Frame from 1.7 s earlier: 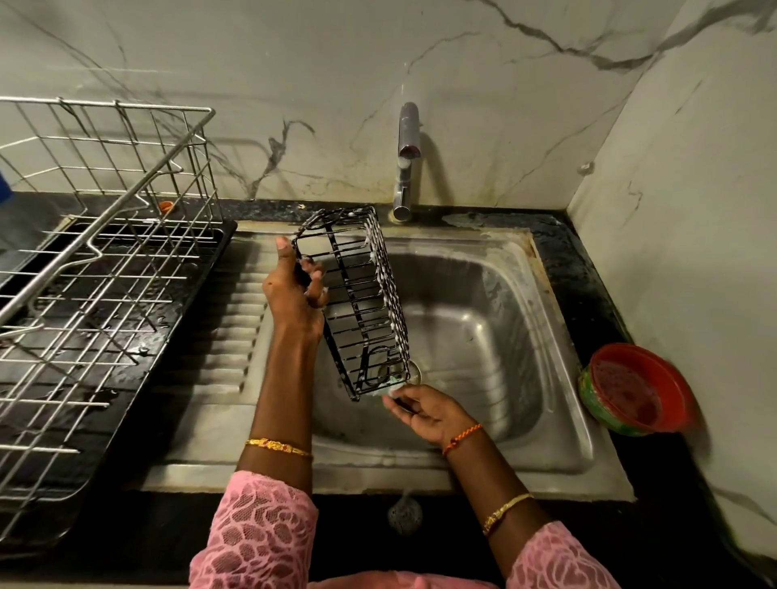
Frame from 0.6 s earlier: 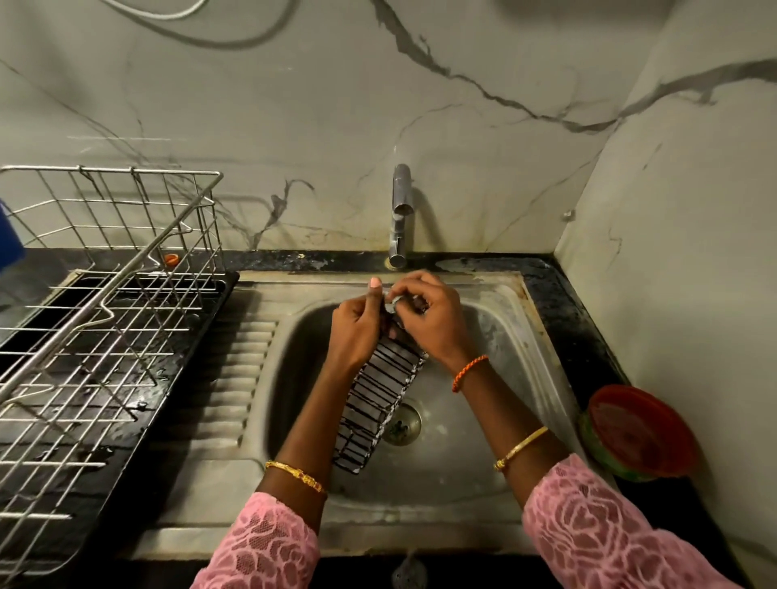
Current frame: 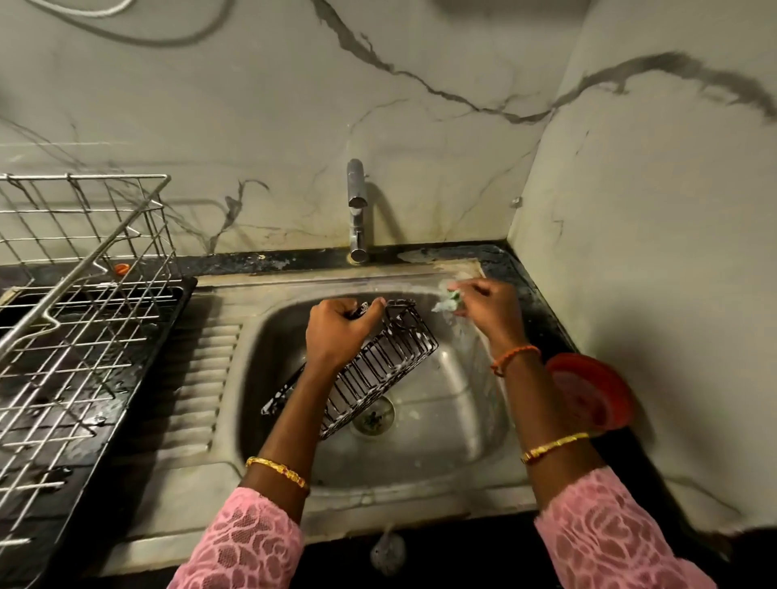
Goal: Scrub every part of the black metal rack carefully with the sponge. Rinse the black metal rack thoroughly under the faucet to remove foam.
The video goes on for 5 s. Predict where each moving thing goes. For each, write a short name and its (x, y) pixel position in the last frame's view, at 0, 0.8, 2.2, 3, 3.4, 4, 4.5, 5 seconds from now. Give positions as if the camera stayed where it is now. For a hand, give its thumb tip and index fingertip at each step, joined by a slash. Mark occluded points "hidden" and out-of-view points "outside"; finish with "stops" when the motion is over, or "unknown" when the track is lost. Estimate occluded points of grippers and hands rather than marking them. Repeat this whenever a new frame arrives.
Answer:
black wire basket: (354, 368) (378, 391) (371, 336) (376, 334) (368, 335) (356, 321) (361, 335) (362, 332)
small green sponge: (448, 301) (581, 378) hidden hidden hidden hidden hidden hidden
left hand: (381, 300)/(369, 330) (392, 307)/(385, 330) (358, 242)/(347, 257) (354, 242)/(357, 259) (338, 251)/(352, 287) (313, 250)/(306, 280) (314, 257)/(315, 287) (312, 259)/(320, 286)
right hand: (463, 290)/(455, 293) (581, 354)/(577, 355) (361, 259)/(390, 274) (359, 262)/(386, 273) (346, 263)/(380, 273) (351, 252)/(344, 252) (356, 252)/(352, 251) (369, 245)/(365, 248)

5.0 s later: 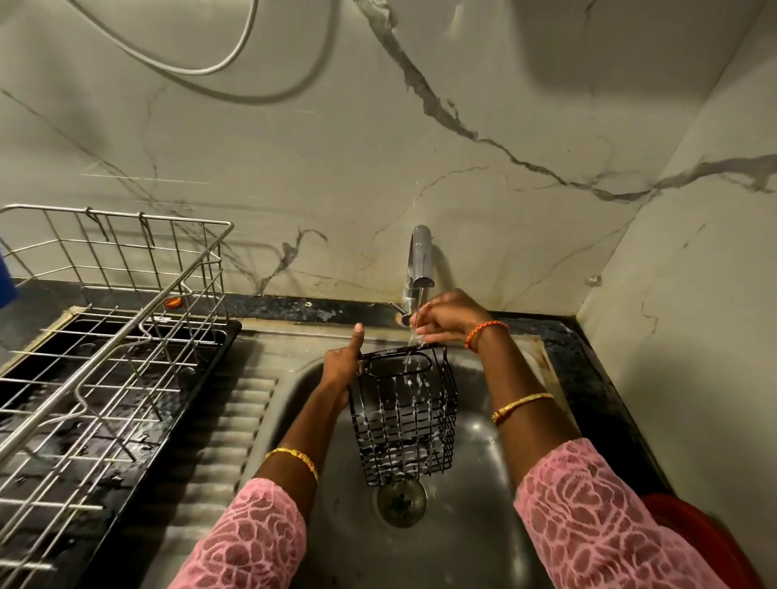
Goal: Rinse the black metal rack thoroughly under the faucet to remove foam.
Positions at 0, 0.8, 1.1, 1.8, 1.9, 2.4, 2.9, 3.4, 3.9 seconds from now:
black wire basket: (404, 414) (419, 405) (426, 407) (450, 409) (455, 411) (440, 406) (413, 404) (394, 413) (395, 400)
left hand: (361, 324)/(365, 354) (368, 313)/(391, 337) (384, 334)/(406, 347) (416, 331)/(432, 342) (420, 332)/(433, 341) (390, 342)/(410, 343) (374, 326)/(381, 341) (389, 323)/(366, 362) (358, 328)/(334, 360)
right hand: (425, 318)/(420, 322) (458, 333)/(472, 360) (469, 340)/(480, 366) (505, 346)/(501, 359) (509, 348)/(507, 362) (490, 342)/(489, 358) (439, 323)/(439, 329) (393, 316)/(394, 331) (435, 351)/(430, 365)

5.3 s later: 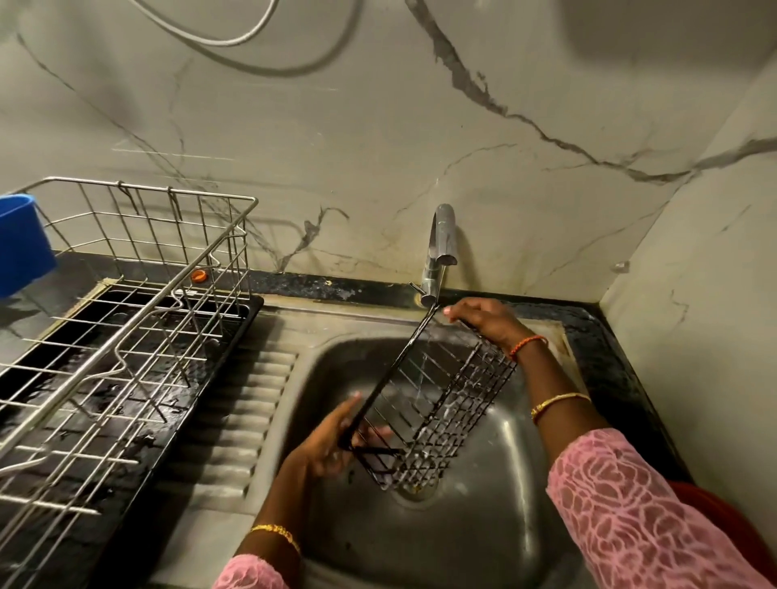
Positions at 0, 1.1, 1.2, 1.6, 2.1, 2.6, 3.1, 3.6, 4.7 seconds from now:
black wire basket: (430, 401) (423, 388) (419, 386) (427, 386) (422, 396) (430, 396) (451, 390) (437, 377) (427, 390)
left hand: (361, 399)/(373, 428) (375, 316)/(385, 343) (366, 317)/(379, 343) (376, 311)/(383, 340) (377, 313)/(377, 344) (384, 312)/(389, 345) (415, 308)/(412, 332) (388, 300)/(391, 333) (420, 328)/(444, 328)
right hand: (442, 308)/(446, 321) (462, 295)/(452, 302) (471, 300)/(464, 305) (488, 308)/(474, 301) (433, 318)/(410, 283) (428, 311)/(426, 302) (503, 319)/(499, 320) (488, 320)/(480, 338) (450, 331)/(435, 331)

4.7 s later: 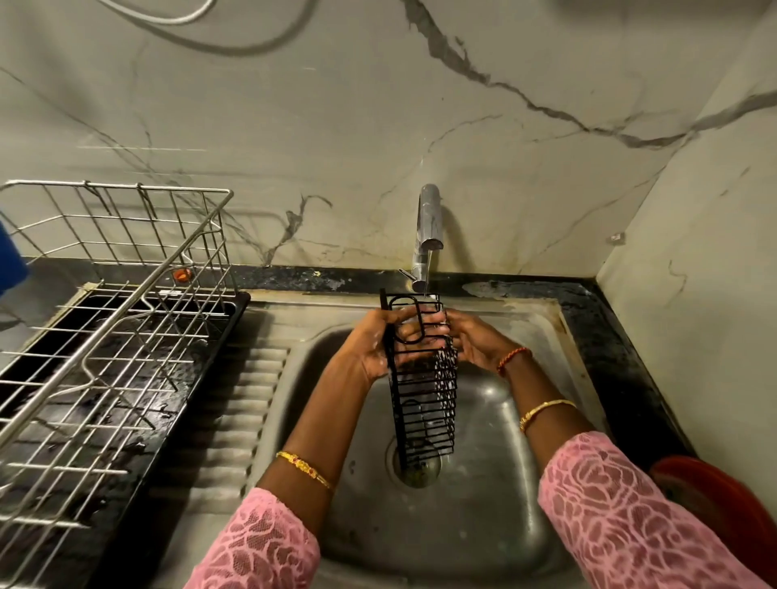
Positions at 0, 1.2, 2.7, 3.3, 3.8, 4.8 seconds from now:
black wire basket: (421, 379) (418, 378) (406, 386) (404, 384) (400, 376) (422, 378)
left hand: (410, 316)/(435, 315) (405, 327)/(419, 314) (376, 325)/(415, 332) (376, 323)/(416, 333) (365, 321)/(405, 322) (387, 323)/(429, 320)
right hand: (442, 317)/(427, 318) (452, 327)/(440, 324) (421, 291)/(402, 291) (429, 288)/(420, 294) (440, 295)/(424, 297) (462, 313)/(440, 315)

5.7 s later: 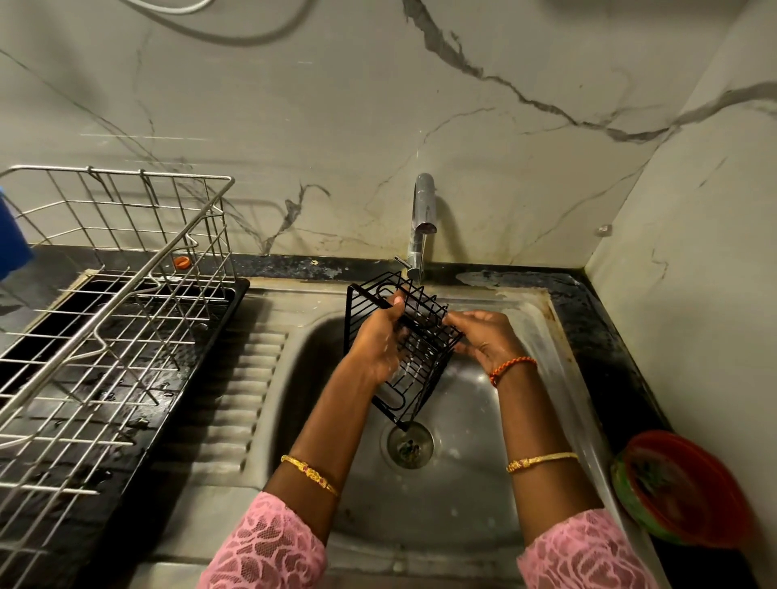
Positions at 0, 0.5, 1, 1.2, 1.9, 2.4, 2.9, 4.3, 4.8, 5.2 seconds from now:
black wire basket: (404, 349) (398, 350) (392, 347) (390, 348) (392, 344) (389, 355) (377, 348) (383, 328) (407, 343) (413, 353)
left hand: (405, 303)/(419, 298) (404, 314)/(407, 297) (402, 310)/(401, 293) (401, 311)/(398, 293) (406, 302)/(394, 288) (405, 314)/(390, 299) (392, 313)/(379, 293) (397, 269)/(399, 269) (410, 274)/(412, 285) (394, 300)/(368, 263)
right hand: (443, 318)/(447, 318) (440, 311)/(443, 310) (431, 300)/(446, 297) (428, 299)/(447, 294) (427, 281)/(445, 280) (422, 293)/(435, 293) (434, 294)/(427, 291) (427, 286)/(419, 279) (454, 278)/(441, 274) (450, 278)/(431, 272)

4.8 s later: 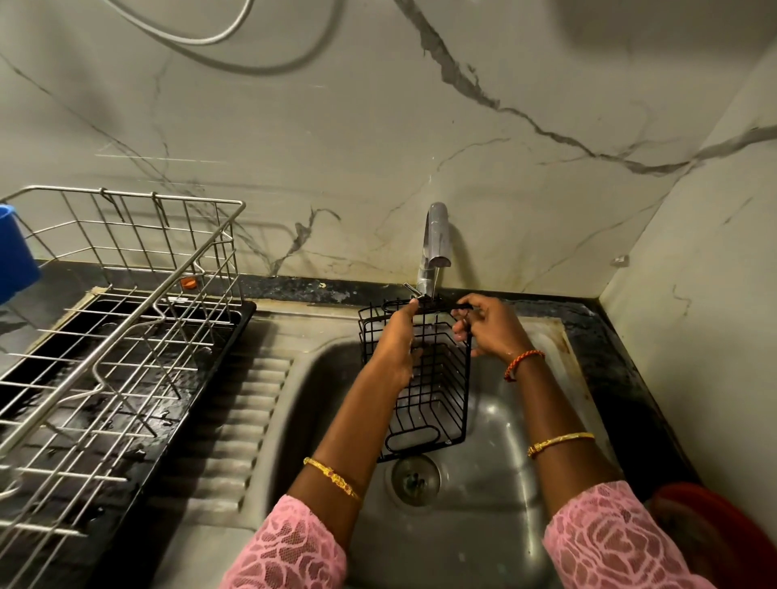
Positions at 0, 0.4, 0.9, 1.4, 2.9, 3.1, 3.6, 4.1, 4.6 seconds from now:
black wire basket: (416, 376) (421, 387) (412, 392) (409, 411) (448, 381) (446, 388) (459, 378) (477, 374) (471, 366)
left hand: (421, 306)/(423, 315) (404, 332)/(377, 292) (384, 337)/(373, 310) (368, 344)/(358, 350) (366, 370)/(377, 364) (369, 367)/(374, 358) (380, 343)/(391, 336) (406, 321)/(425, 321) (401, 310)/(419, 309)
right hand: (466, 309)/(452, 304) (462, 309)/(443, 303) (407, 307)/(402, 302) (417, 316)/(404, 331) (506, 354)/(511, 347) (518, 363)/(507, 353) (537, 350)/(524, 346) (559, 359)/(550, 357) (551, 353)/(545, 350)

